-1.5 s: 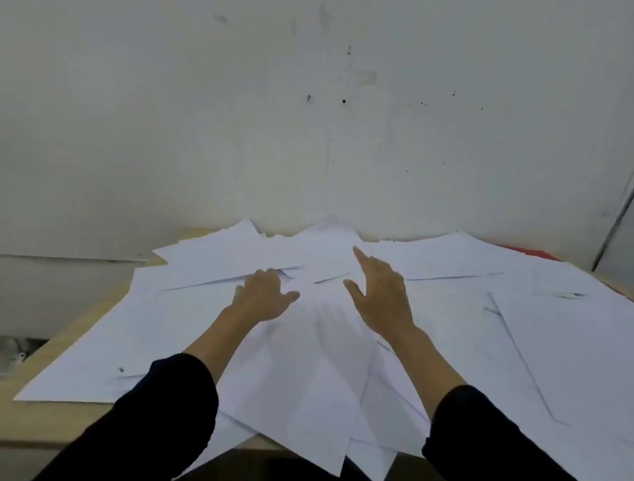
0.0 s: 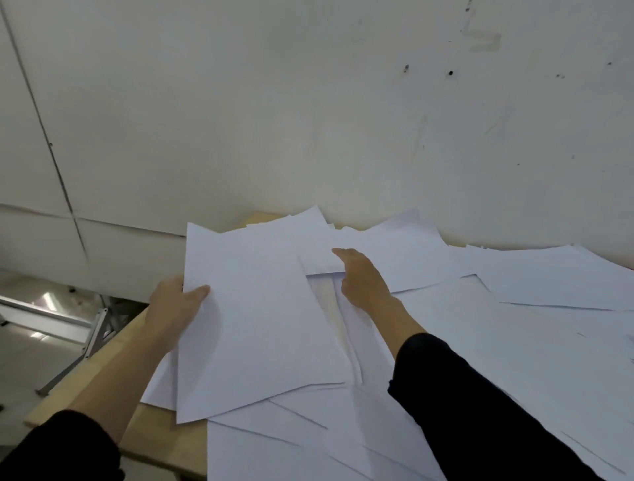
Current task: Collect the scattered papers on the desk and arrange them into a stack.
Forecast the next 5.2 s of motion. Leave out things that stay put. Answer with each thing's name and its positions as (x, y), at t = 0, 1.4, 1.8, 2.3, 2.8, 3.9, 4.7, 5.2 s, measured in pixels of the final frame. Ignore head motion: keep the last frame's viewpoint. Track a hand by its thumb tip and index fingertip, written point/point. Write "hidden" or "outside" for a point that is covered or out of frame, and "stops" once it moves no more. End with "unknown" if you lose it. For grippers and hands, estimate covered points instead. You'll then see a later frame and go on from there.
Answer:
stack of white papers: (256, 322) (256, 322) (272, 309) (208, 319) (211, 320) (281, 306) (311, 230) (389, 287)
off-white stapled paper sheet: hidden hidden hidden (304, 293) (325, 243) hidden hidden hidden
left hand: (203, 285)/(203, 281) (216, 277)/(224, 274) (235, 297)/(218, 278) (163, 303)/(155, 285) (162, 300)/(151, 282) (230, 288)/(224, 258) (254, 255)/(255, 224) (262, 304)/(238, 294)
right hand: (352, 276)/(336, 248) (284, 274)/(282, 288) (303, 271)/(306, 265) (307, 309)/(332, 298) (375, 226)/(372, 228) (315, 304)/(336, 272) (344, 257)/(342, 251) (435, 290)/(433, 288)

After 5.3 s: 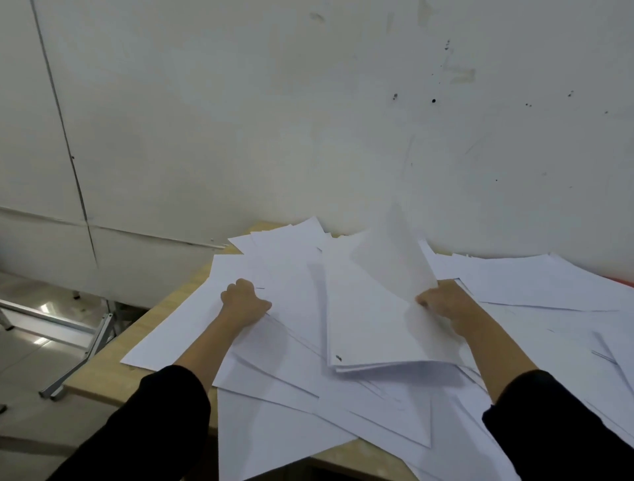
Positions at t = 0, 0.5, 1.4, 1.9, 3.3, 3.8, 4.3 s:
stack of white papers: (384, 298) (391, 312) (390, 321) (429, 333) (331, 297) (324, 309) (344, 310)
white paper sheet: (292, 283) (298, 292) (313, 206) (356, 278) hidden hidden hidden
white paper sheet: (180, 335) (180, 335) (180, 335) (180, 335) (213, 340) (196, 328) (227, 208)
left hand: (267, 301)/(247, 291) (255, 264)/(259, 260) (284, 151)/(278, 174) (318, 229)/(315, 227) (237, 284)/(214, 278) (211, 296)/(201, 292) (172, 169)/(177, 176)
right hand: (424, 302)/(423, 302) (431, 317)/(433, 316) (427, 316)/(424, 318) (433, 309)/(420, 303) (360, 301)/(355, 282) (355, 312)/(353, 295) (372, 313)/(372, 303)

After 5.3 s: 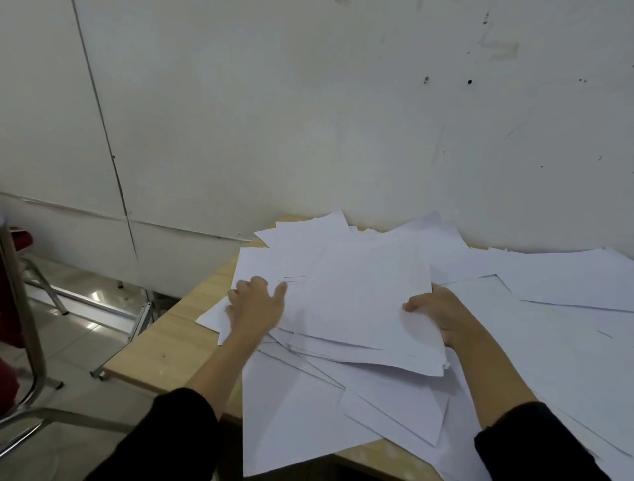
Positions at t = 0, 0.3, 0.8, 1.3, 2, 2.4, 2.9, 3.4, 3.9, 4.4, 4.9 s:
stack of white papers: (369, 303) (378, 306) (386, 314) (350, 305) (341, 307) (342, 309) (351, 305) (354, 307) (348, 303) (359, 256) (377, 224)
white paper sheet: (285, 317) (285, 313) (296, 320) (259, 336) (257, 332) (256, 329) (257, 278) (284, 162) (339, 295) hidden hidden
left hand: (284, 283)/(263, 284) (271, 310)/(271, 303) (275, 303)/(264, 283) (257, 290)/(240, 274) (266, 291)/(244, 281) (265, 293)/(244, 280) (252, 229)/(237, 217) (257, 120)/(239, 135) (297, 237)/(287, 239) (313, 253)/(316, 234) (313, 250)/(316, 234)
right hand: (406, 309)/(400, 295) (415, 310)/(413, 301) (432, 314)/(424, 299) (395, 305)/(385, 288) (388, 309)/(379, 293) (387, 309)/(379, 294) (380, 295)/(382, 288) (390, 295)/(386, 291) (395, 263)/(386, 282) (395, 254)/(400, 229) (398, 252)/(404, 239)

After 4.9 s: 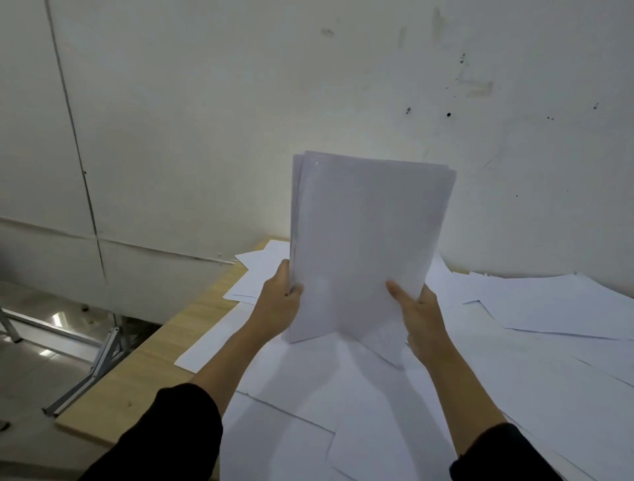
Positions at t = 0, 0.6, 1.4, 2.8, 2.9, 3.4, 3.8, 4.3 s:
stack of white papers: (365, 253) (361, 310) (369, 317) (371, 313) (370, 311) (369, 327) (371, 330) (366, 336)
white paper sheet: (258, 276) (281, 277) (283, 227) hidden hidden hidden hidden hidden
off-white paper sheet: (277, 372) (277, 372) (277, 372) (282, 365) (278, 357) (272, 344) (279, 339) (313, 236)
left hand: (298, 280)/(302, 263) (255, 284)/(234, 286) (228, 216)/(231, 229) (272, 333)/(240, 310) (254, 348)/(222, 322) (242, 284)/(230, 289) (258, 330)/(267, 319) (277, 187)/(270, 185)
right hand: (386, 282)/(392, 269) (401, 319)/(403, 310) (400, 322)/(396, 314) (401, 325)/(399, 305) (402, 320)/(400, 302) (405, 336)/(400, 325) (403, 341)/(398, 328) (404, 310)/(393, 317)

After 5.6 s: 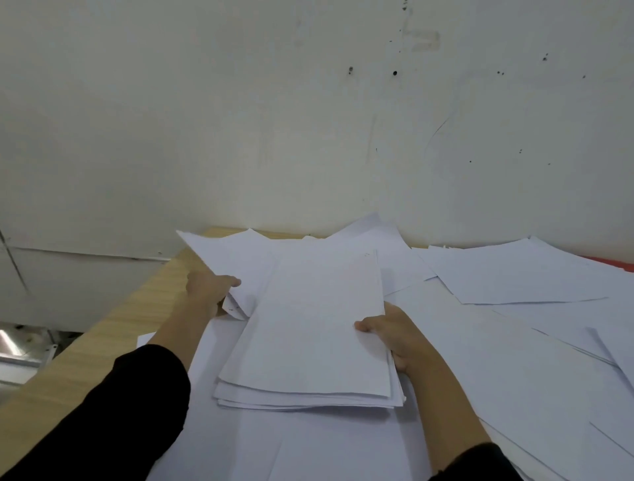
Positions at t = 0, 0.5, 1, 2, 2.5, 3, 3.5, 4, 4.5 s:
stack of white papers: (312, 327) (313, 328) (316, 330) (305, 328) (315, 323) (318, 327) (314, 335) (316, 327) (321, 346)
white paper sheet: (238, 263) (221, 235) (223, 177) hidden hidden hidden hidden hidden hidden
off-white paper sheet: hidden (236, 286) (236, 286) (236, 286) (249, 247) (214, 181) (301, 323) hidden hidden
white paper sheet: (213, 422) (213, 422) (213, 422) (213, 422) (213, 422) (213, 422) (213, 422) (213, 422) outside
left hand: (240, 284)/(220, 284) (173, 240)/(178, 237) (170, 211)/(167, 211) (253, 316)/(209, 292) (206, 266)/(214, 263) (147, 199)/(149, 195) (237, 293)/(234, 310) (223, 321)/(209, 335) (161, 388)/(132, 355)
right hand: (356, 327)/(354, 310) (357, 327)/(352, 313) (358, 305)/(352, 306) (343, 328)/(345, 310) (348, 323)/(350, 310) (350, 324)/(350, 310) (360, 285)/(349, 302) (353, 324)/(352, 303) (359, 340)/(355, 325)

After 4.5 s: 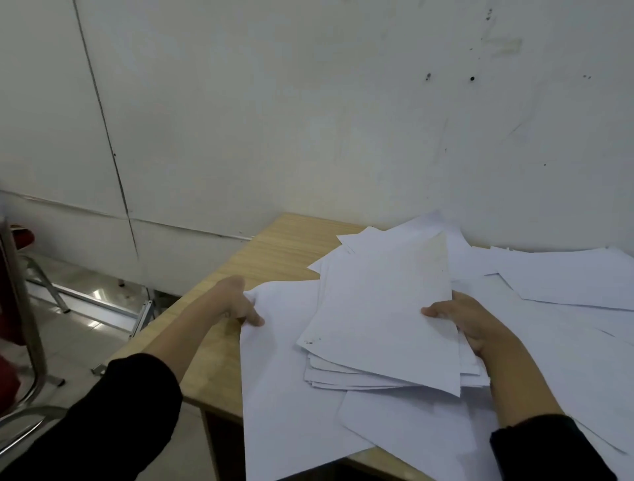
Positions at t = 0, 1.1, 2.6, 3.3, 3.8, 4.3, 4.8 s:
stack of white papers: (386, 312) (391, 321) (541, 319) (555, 352) (550, 357) (530, 363) (559, 357)
white paper sheet: (287, 382) (346, 188) hidden hidden hidden hidden hidden
white paper sheet: hidden hidden outside outside outside (554, 335) hidden
left hand: (261, 324)/(238, 299) (318, 113)/(306, 119) (506, 305)/(494, 282) (504, 334)/(506, 324) (502, 336)/(505, 325) (517, 315)/(519, 312) (514, 339)/(507, 312)
right hand: (421, 312)/(418, 299) (440, 274)/(417, 293) outside outside outside (585, 320)/(585, 305) outside

